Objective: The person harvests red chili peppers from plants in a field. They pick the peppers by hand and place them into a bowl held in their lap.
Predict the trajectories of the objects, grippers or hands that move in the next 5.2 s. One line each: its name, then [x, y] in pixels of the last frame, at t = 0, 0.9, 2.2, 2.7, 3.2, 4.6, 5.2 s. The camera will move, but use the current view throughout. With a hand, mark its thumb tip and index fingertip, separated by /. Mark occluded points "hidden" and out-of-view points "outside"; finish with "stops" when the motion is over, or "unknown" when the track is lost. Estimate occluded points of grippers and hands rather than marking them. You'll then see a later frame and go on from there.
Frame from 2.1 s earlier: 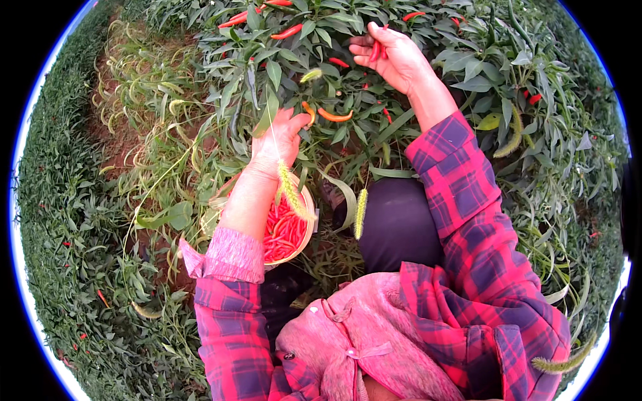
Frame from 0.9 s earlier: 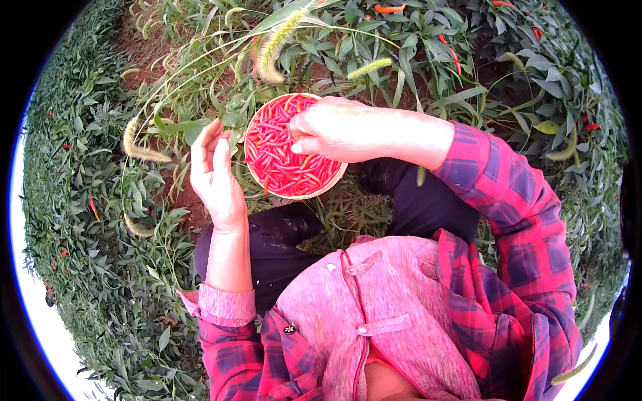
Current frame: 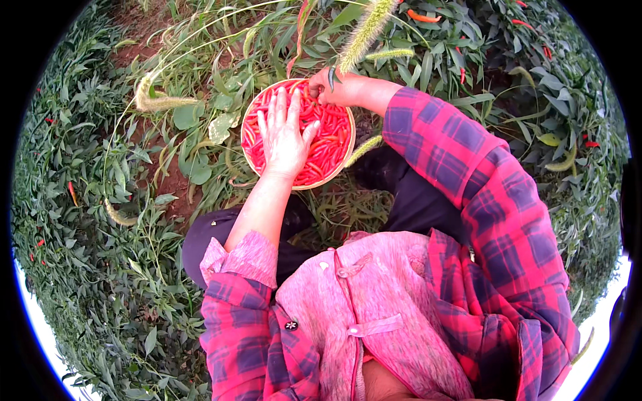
red chili pepper: [468, 51] [468, 51] [468, 51] [449, 58] [464, 61] [453, 51] hidden
slender red chili pepper: [462, 74] [462, 74] [462, 74] hidden hidden [442, 67] hidden
left hand: [315, 124]/[292, 92] [306, 116]/[301, 100] [312, 126]/[297, 95] [321, 180]/[321, 151] [345, 182]/[352, 158] [436, 73]/[429, 67] [439, 59]/[431, 53]
right hand: [322, 101]/[314, 95] [314, 105]/[307, 97] [328, 121]/[323, 104] [445, 65]/[448, 61] [463, 76]/[463, 78] [448, 48]/[449, 55] [446, 64]/[441, 71]

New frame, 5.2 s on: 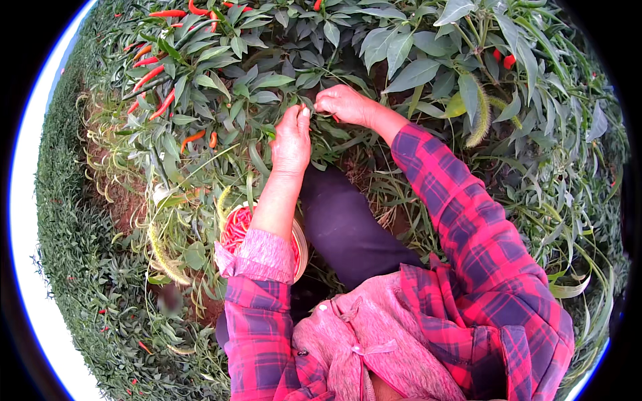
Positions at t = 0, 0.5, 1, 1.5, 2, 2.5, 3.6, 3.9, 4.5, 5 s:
left hand: [306, 113]/[299, 111] [287, 121]/[285, 118] [305, 132]/[305, 123] [294, 179]/[297, 166] [313, 224]/[317, 201] [294, 281]/[307, 265] [248, 259]/[243, 254] [240, 240]/[234, 234] [252, 239]/[251, 227] [196, 237]/[194, 226]
right hand: [318, 108]/[323, 117] [330, 10]/[323, 2] [343, 12]/[342, 8] [325, 56]/[343, 57] [328, 191]/[315, 194] [299, 299]/[298, 293] [325, 290]/[318, 283] [277, 266]/[274, 263] [278, 260]/[274, 257] [275, 274]/[265, 272]

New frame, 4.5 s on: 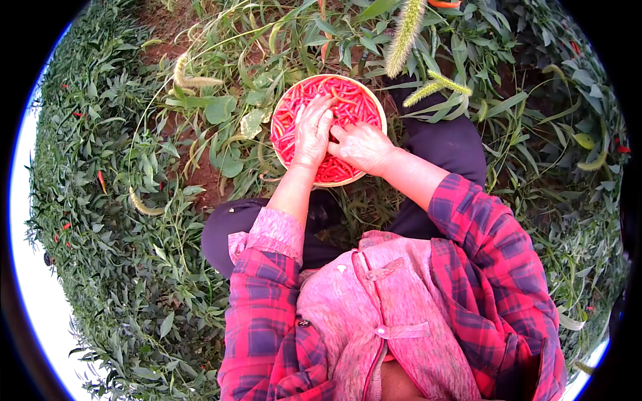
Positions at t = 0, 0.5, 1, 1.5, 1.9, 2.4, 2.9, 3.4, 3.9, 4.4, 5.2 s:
small red chili pepper: hidden hidden [300, 92] [300, 92] [300, 92] [301, 100] [282, 125] [277, 125] [279, 111] hidden hidden
left hand: [331, 112]/[333, 100] [261, 73]/[267, 63] [280, 97]/[281, 94] [272, 72]/[270, 77] [305, 92]/[308, 88] [303, 103]/[306, 99] [281, 128]/[277, 128] [277, 125]/[274, 127] [289, 116]/[287, 118] [307, 141]/[302, 131] [394, 237]/[392, 234]
right hand: [341, 150]/[336, 145] [340, 159]/[330, 151] [360, 146]/[355, 138] [363, 148]/[360, 139] [369, 149]/[364, 140] [370, 149]/[366, 142] [367, 153]/[363, 146] [361, 155]/[358, 148] [369, 177]/[364, 168] [395, 193]/[390, 187] [401, 206]/[397, 200]

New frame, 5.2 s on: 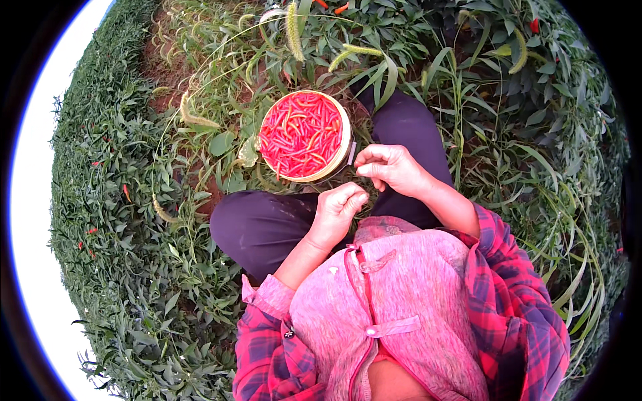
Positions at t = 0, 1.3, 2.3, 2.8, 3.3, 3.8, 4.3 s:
leafy chili plant branch: hidden hidden [552, 49] [552, 49] [552, 49] [553, 101] [547, 71]
left hand: [364, 199]/[363, 199] [301, 139]/[276, 127] [363, 142]/[363, 112] [363, 155]/[370, 130] [541, 115]/[570, 83] [544, 99]/[526, 59] [497, 91]/[511, 41]
right hand: [361, 169]/[359, 166] [293, 133]/[287, 115] [522, 25]/[528, 19] [515, 17]/[514, 14] [529, 85]/[518, 87] [470, 103]/[469, 95] [532, 105]/[525, 94]

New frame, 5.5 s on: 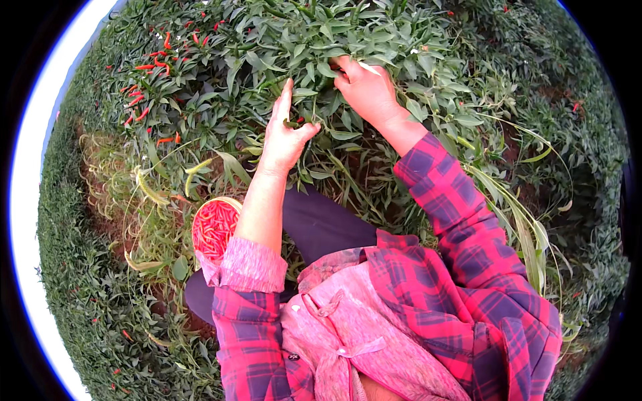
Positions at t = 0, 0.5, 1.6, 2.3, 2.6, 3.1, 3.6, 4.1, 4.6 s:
handful of red chili peppers: hidden hidden [309, 35] [309, 62] [328, 66] [350, 68] [330, 55] [316, 81] [308, 49]
leafy chili plant branch: [326, 50] [331, 69] [331, 145] [318, 145] [318, 145] [337, 165] [344, 166] [357, 165] [354, 173]
left hand: [316, 127]/[289, 80] [336, 166]/[323, 126] [362, 211]/[370, 187] [285, 103]/[269, 77] [306, 137]/[303, 116] [332, 162]/[329, 137] [328, 169]/[329, 141] [319, 162]/[317, 139] [338, 168]/[333, 152]
right hand: [334, 77]/[337, 67] [365, 101]/[367, 94] [303, 46]/[304, 41] [302, 67]/[308, 63] [316, 72]/[321, 77] [334, 61]/[334, 70] [317, 66]/[327, 62] [311, 80]/[317, 96] [300, 56]/[297, 55]

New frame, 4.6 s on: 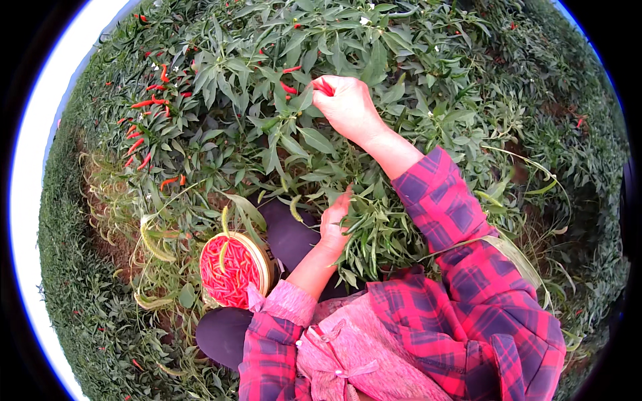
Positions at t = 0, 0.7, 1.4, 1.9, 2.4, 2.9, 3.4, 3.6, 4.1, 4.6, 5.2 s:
handful of red chili peppers: [323, 88] [316, 95] [306, 106] [300, 114] [267, 249] [233, 248] hidden hidden hidden hidden hidden
leafy chili plant branch: [373, 231] [373, 237] [360, 245] [357, 247] [330, 273] hidden hidden hidden [369, 255] [363, 269] hidden
left hand: [349, 206]/[345, 189] [367, 211]/[362, 198] [362, 214]/[360, 201] [360, 217]/[359, 194] [358, 202]/[359, 192] [365, 206]/[362, 193] [368, 218]/[362, 204] [366, 220]/[361, 205] [360, 214]/[358, 201] [358, 215]/[352, 200] [274, 175]/[245, 133]
right hand: [314, 97]/[311, 95] [306, 102]/[318, 102] [312, 133]/[302, 125] [310, 119]/[302, 106] [269, 255]/[273, 241] [230, 255]/[240, 252] [236, 254]/[238, 252] [237, 258]/[243, 255] [320, 127]/[306, 123] [319, 117]/[312, 117] [303, 151]/[304, 147]

